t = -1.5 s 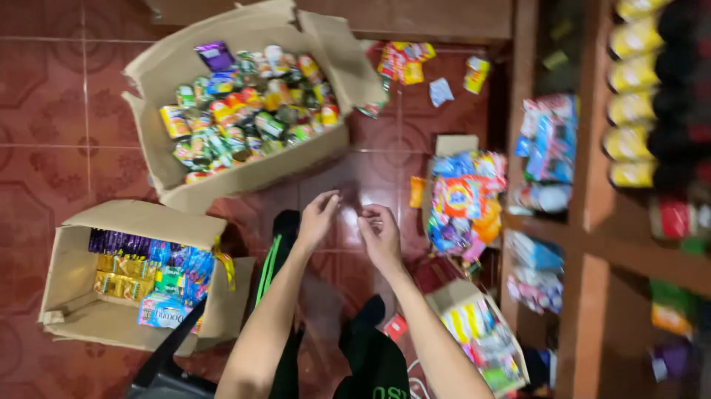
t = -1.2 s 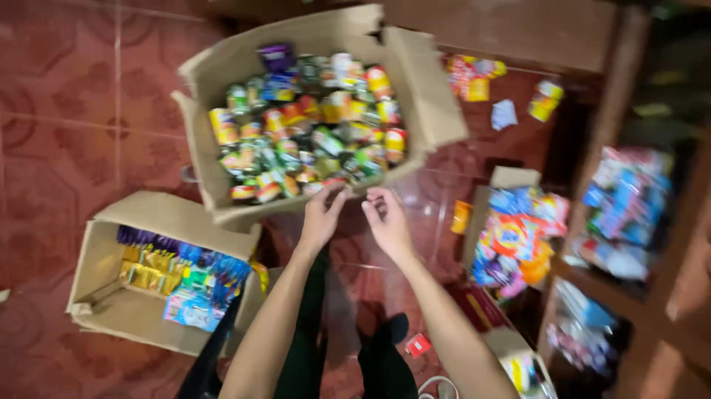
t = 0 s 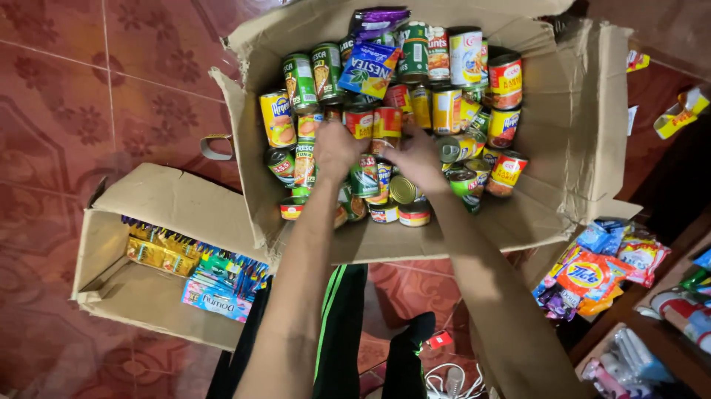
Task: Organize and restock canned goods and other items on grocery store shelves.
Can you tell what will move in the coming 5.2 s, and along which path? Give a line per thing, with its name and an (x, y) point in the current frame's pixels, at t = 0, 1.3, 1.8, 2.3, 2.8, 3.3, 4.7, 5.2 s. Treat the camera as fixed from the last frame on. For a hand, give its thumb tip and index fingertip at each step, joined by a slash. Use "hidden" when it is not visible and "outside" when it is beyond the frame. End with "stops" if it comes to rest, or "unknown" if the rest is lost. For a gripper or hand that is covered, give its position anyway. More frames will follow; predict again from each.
red and yellow CDO can: (387, 129) outside hidden hidden hidden outside hidden hidden
red and yellow CDO can: (358, 125) outside outside hidden outside outside outside outside
left hand: (368, 141)/(341, 127) outside outside outside outside outside outside outside
right hand: (381, 151)/(390, 129) outside outside outside outside outside outside outside

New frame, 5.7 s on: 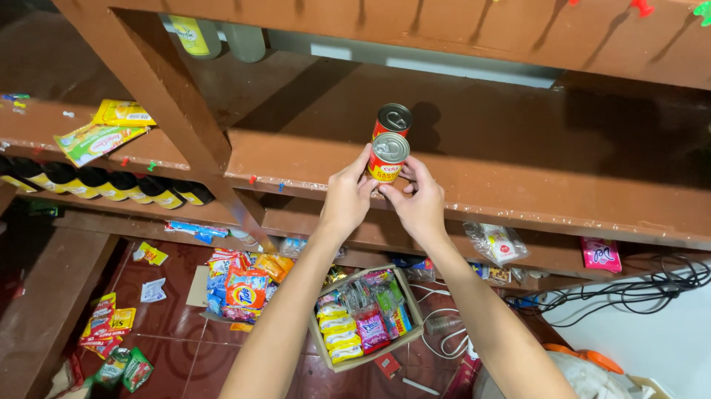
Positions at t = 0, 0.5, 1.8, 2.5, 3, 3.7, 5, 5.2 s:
left hand: (373, 182)/(369, 142) (306, 273)/(300, 238) outside outside outside outside outside outside
right hand: (381, 188)/(401, 156) (368, 263)/(386, 243) outside outside outside outside outside outside

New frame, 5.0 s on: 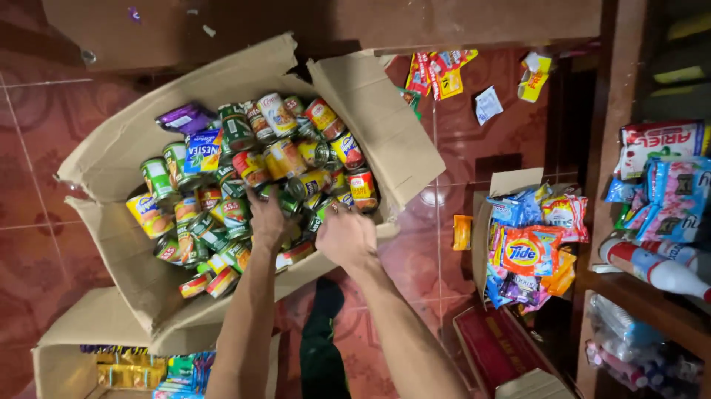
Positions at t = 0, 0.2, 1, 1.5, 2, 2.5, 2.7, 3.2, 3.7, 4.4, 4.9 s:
green 555 sardine can: (286, 202) (286, 202) (274, 207) (274, 206) (251, 281) (256, 272) (259, 271) (258, 269) (285, 296) outside hidden
yellow Argentina can: (311, 184) (311, 184) (311, 184) (311, 184) (315, 165) (317, 170) (317, 177) (319, 207) (358, 276) outside hidden
left hand: (299, 218)/(274, 186) (297, 220)/(273, 185) (286, 222)/(263, 197) (290, 220)/(262, 189) (277, 293)/(224, 268) (285, 284)/(233, 260) (286, 283)/(234, 257) (284, 278)/(230, 249) (297, 289)/(251, 255) (335, 341)/(403, 364) outside
right hand: (325, 227)/(331, 219) (324, 224)/(329, 216) (323, 221)/(330, 213) (323, 225)/(328, 216) (326, 218)/(302, 182) (322, 227)/(313, 196) (321, 231)/(318, 199) (320, 219)/(333, 190) (355, 272)/(363, 241) outside/(500, 375) outside

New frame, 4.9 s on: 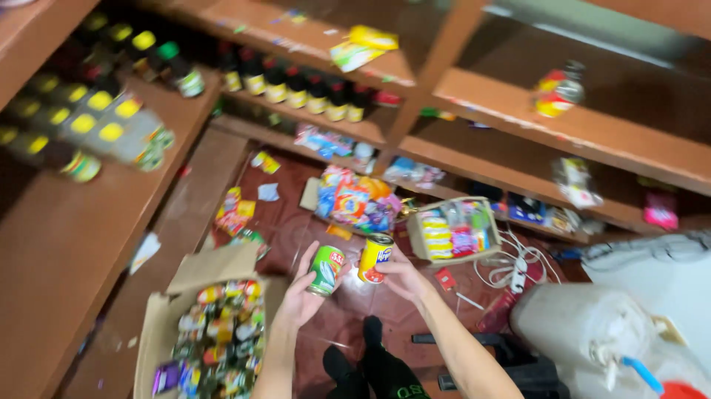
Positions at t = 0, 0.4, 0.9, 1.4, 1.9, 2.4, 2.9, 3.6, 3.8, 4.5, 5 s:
green 555 sardine can: (325, 270) (428, 221) (503, 175) (531, 125) (531, 100) (534, 99) (528, 109) (523, 118) stops
yellow Argentina can: (374, 258) (496, 217) (586, 167) (576, 132) (589, 114) (593, 106) (589, 112) (579, 125) (573, 126) (569, 126) (564, 130)
left hand: (311, 272)/(317, 243) (428, 212)/(438, 195) (511, 179)/(509, 158) (538, 137)/(535, 110) (534, 115)/(539, 86) (533, 115)/(538, 87) (522, 127)/(525, 102) (521, 130)/(520, 107) (522, 132)/(518, 108) (530, 124)/(519, 102) (525, 122)/(510, 109)
right hand: (378, 264)/(370, 239) (489, 243)/(492, 200) (564, 181)/(573, 160) (554, 146)/(574, 127) (567, 128)/(594, 110) (567, 126)/(590, 111) (563, 132)/(586, 117) (558, 141)/(570, 125) (555, 145)/(567, 122) (556, 143)/(564, 130) (553, 144)/(560, 132)

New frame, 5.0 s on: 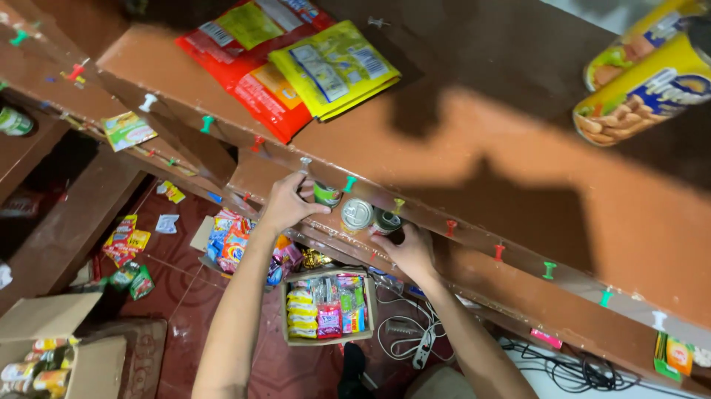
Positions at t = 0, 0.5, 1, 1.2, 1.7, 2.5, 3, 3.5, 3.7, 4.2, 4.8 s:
green 555 sardine can: (325, 194) (322, 195) (319, 196) (320, 193) (314, 190) (319, 205) (324, 209) (316, 218) (314, 211) stops
yellow Argentina can: (386, 223) (381, 224) (378, 224) (378, 222) (371, 218) (373, 229) (373, 242) (360, 250) (362, 241) (365, 237) (355, 245)
left hand: (328, 209)/(312, 186) (325, 211)/(310, 179) (322, 211)/(308, 179) (324, 210)/(309, 182) (314, 210)/(310, 179) (318, 227)/(314, 198) (325, 231)/(315, 203) (322, 238)/(309, 211) (319, 229)/(307, 201) (320, 222)/(305, 194) (321, 220)/(306, 193)
right hand: (374, 240)/(394, 218) (367, 240)/(383, 221) (365, 240)/(383, 221) (365, 239)/(381, 225) (360, 232)/(381, 208) (365, 244)/(385, 228) (378, 244)/(393, 223) (368, 248)/(384, 230) (371, 239)/(387, 218) (376, 224)/(397, 203) (377, 221)/(389, 214)

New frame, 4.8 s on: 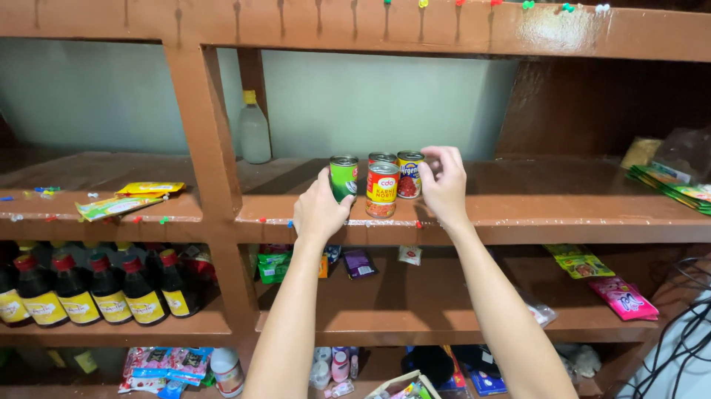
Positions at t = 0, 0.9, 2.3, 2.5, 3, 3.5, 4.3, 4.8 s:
red and yellow CDO can: (381, 190) (381, 190) (377, 160) (378, 154) (379, 148) (378, 151) (373, 154) (382, 149)
green 555 sardine can: (343, 180) (343, 176) (334, 173) (336, 171) (333, 168) stops
yellow Argentina can: (409, 175) (412, 172) (430, 156) stops
left hand: (351, 198)/(329, 167) (349, 196)/(321, 159) (344, 194)/(313, 164) (345, 193)/(314, 161) stops
right hand: (413, 173)/(424, 153) (412, 176)/(416, 147) (379, 180)/(372, 134) (383, 173)/(370, 129) (379, 158)/(371, 123) (379, 157)/(371, 124) (360, 153)/(366, 123) (372, 155)/(370, 127)

